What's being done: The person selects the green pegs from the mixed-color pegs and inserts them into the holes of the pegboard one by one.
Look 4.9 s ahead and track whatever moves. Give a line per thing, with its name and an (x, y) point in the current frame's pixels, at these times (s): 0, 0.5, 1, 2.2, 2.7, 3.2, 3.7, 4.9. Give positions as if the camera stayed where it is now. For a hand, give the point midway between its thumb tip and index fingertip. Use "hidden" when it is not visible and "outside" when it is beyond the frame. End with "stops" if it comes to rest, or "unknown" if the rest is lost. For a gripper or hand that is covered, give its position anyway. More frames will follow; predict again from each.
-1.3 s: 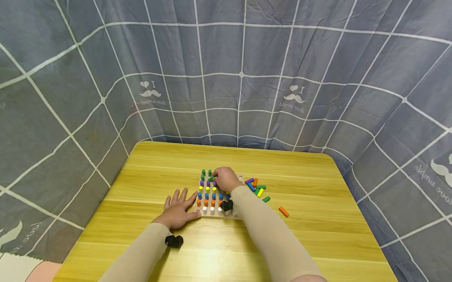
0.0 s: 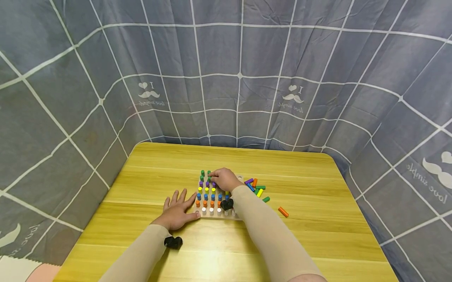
right hand: (206, 177) (206, 178) (205, 178) (263, 183) (266, 197) (266, 200) stops

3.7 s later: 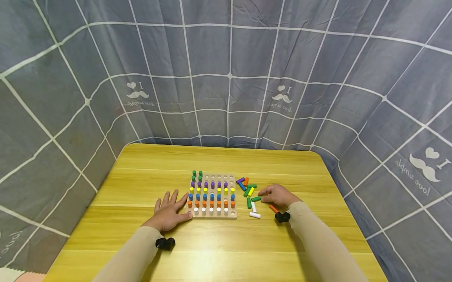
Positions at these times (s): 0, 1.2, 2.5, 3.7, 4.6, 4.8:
green wooden peg: (256, 199) (257, 199) (253, 188) (215, 176) (209, 175) (210, 175)
right hand: (258, 199) (257, 201) (254, 190) (215, 175) (209, 175) (208, 175)

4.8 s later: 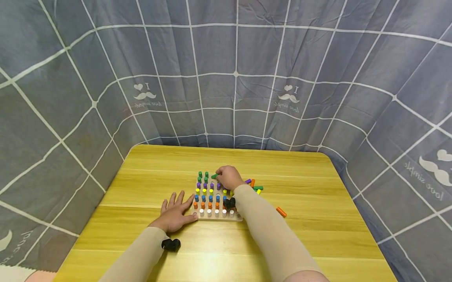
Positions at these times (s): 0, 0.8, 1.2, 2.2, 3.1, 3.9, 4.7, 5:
right hand: (213, 176) (211, 173) (212, 173) (217, 170) (259, 187) stops

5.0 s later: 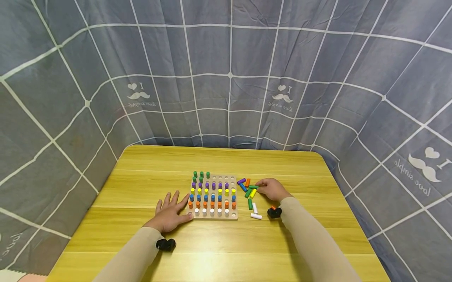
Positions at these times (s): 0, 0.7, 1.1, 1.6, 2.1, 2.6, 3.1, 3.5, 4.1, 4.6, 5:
green wooden peg: (254, 187) (255, 185) (251, 180) (234, 176) (218, 177) (211, 180) stops
right hand: (254, 189) (255, 187) (251, 183) (234, 176) (218, 176) (211, 179) (208, 178) (207, 178) stops

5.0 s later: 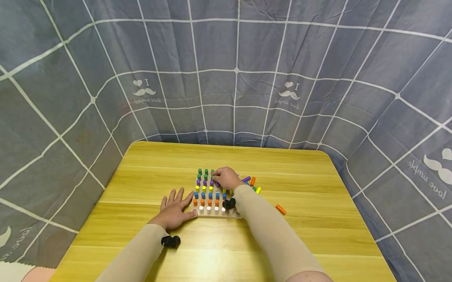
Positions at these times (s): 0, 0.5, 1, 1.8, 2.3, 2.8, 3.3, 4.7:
right hand: (209, 177) (209, 178) (208, 176) (244, 172) (253, 187) (251, 192) stops

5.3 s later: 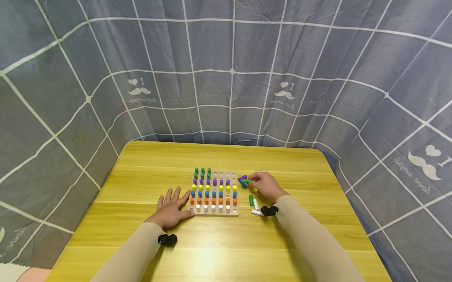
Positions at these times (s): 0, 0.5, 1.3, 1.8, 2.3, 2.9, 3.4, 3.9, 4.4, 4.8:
green wooden peg: (248, 181) (233, 173) (219, 171) (218, 172) stops
right hand: (246, 182) (233, 174) (220, 170) (218, 172) (216, 172) (214, 171) (213, 171) (212, 171) (220, 167) (240, 177)

